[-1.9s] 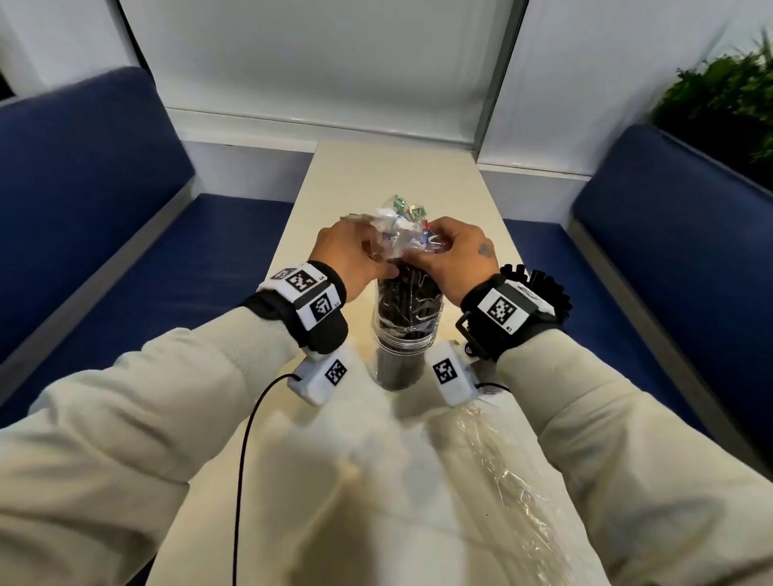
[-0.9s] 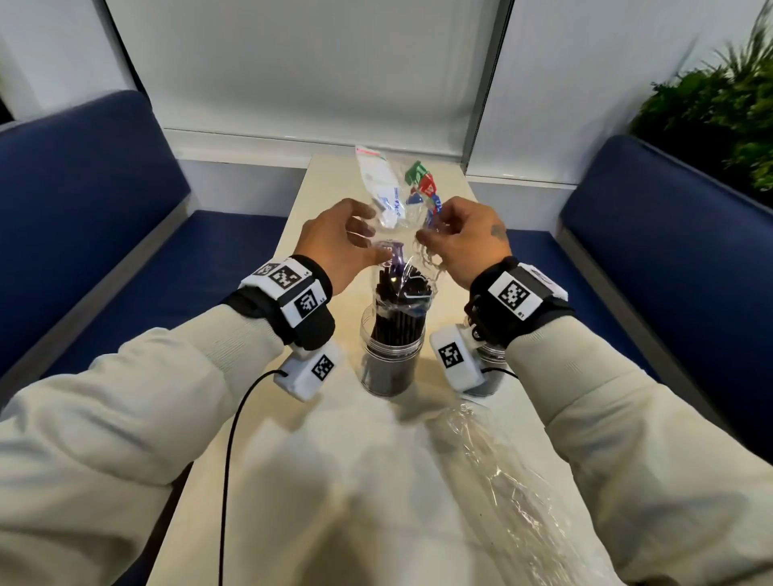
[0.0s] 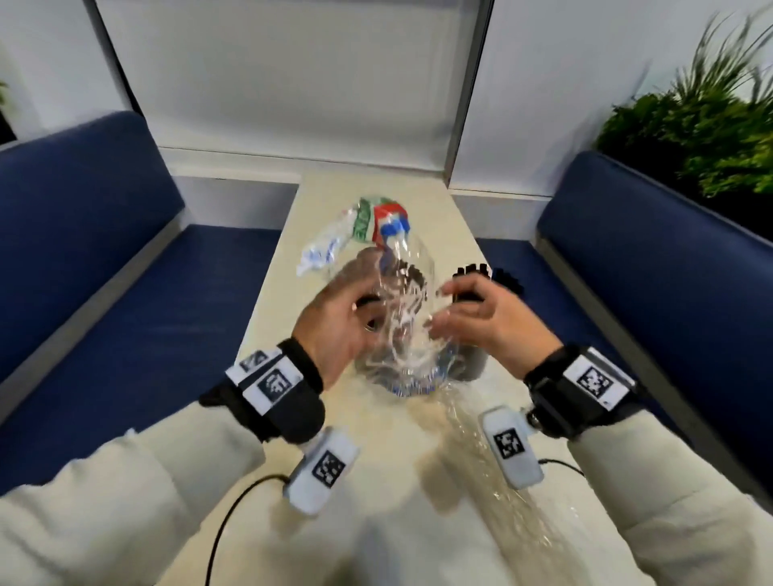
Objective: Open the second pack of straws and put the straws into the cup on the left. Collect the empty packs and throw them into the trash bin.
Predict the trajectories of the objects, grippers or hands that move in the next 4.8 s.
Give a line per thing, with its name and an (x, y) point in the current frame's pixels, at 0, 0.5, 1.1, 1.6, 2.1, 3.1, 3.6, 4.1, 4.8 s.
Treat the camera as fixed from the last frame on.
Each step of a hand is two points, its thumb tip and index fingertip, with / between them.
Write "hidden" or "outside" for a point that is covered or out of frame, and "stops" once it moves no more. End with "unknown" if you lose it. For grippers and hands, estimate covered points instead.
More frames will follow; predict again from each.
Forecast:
printed plastic straw pack: (396, 296) (420, 448) (411, 455) stops
bunch of black straws: (393, 290) (393, 290) (393, 290) (385, 290) (390, 290) (388, 287) (389, 290) (374, 279) (376, 282)
clear grey cup: (384, 353) (384, 353) (384, 353) (384, 353) (380, 354) (383, 347) (383, 351) (372, 339) (372, 337)
cup filled with black straws: (473, 338) (473, 338) (473, 338) (473, 338) (473, 338) (473, 338) (473, 338) (444, 309) (444, 313)
left hand: (381, 275)/(398, 264) (349, 440)/(340, 441) (322, 383)/(322, 379) (367, 306)/(349, 255) (389, 329)/(373, 294) (397, 340)/(378, 293) (398, 346)/(370, 296) (386, 330)/(363, 293) (392, 411)/(372, 392)
right hand: (434, 325)/(439, 298) (483, 430)/(473, 427) (414, 323)/(419, 296) (402, 268)/(401, 253) (381, 318)/(417, 286) (381, 323)/(412, 288) (482, 356)/(522, 320) (427, 336)/(453, 297) (464, 414)/(477, 432)

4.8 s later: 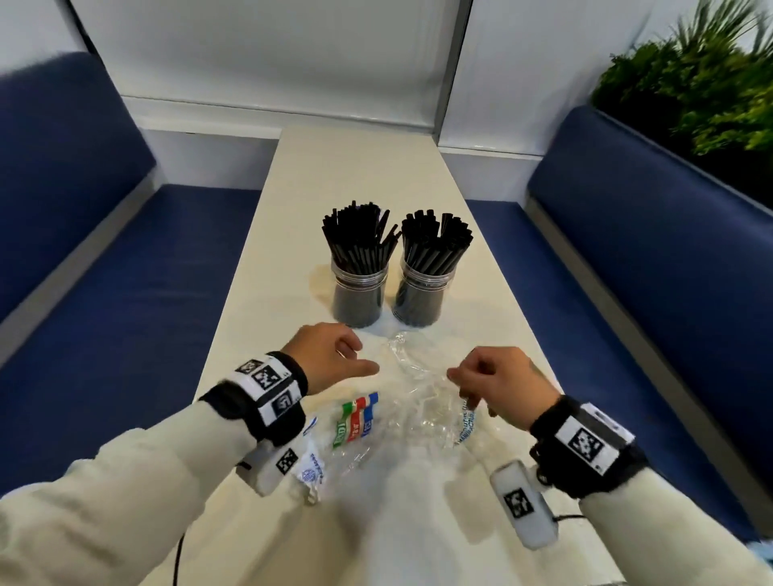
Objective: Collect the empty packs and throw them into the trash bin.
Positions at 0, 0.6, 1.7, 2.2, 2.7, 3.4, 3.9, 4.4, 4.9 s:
printed plastic straw pack: (386, 429) (380, 397) (437, 464) (362, 416) (415, 426) (405, 398) (279, 401) outside (158, 580)
clear empty plastic pack: (441, 399) (441, 399) (441, 399) (453, 387) (438, 325) (412, 444) (299, 402) outside (170, 578)
left hand: (379, 368)/(358, 351) (351, 398)/(349, 394) (430, 475)/(392, 411) (346, 420)/(353, 401) (426, 391)/(402, 408) (389, 396)/(373, 382) (293, 462)/(267, 428) outside outside
right hand: (449, 370)/(462, 387) (395, 391)/(389, 398) (425, 427)/(433, 398) (442, 382)/(459, 359) (434, 327)/(453, 312) (430, 338)/(411, 350) (306, 430)/(289, 405) outside outside/(202, 560)

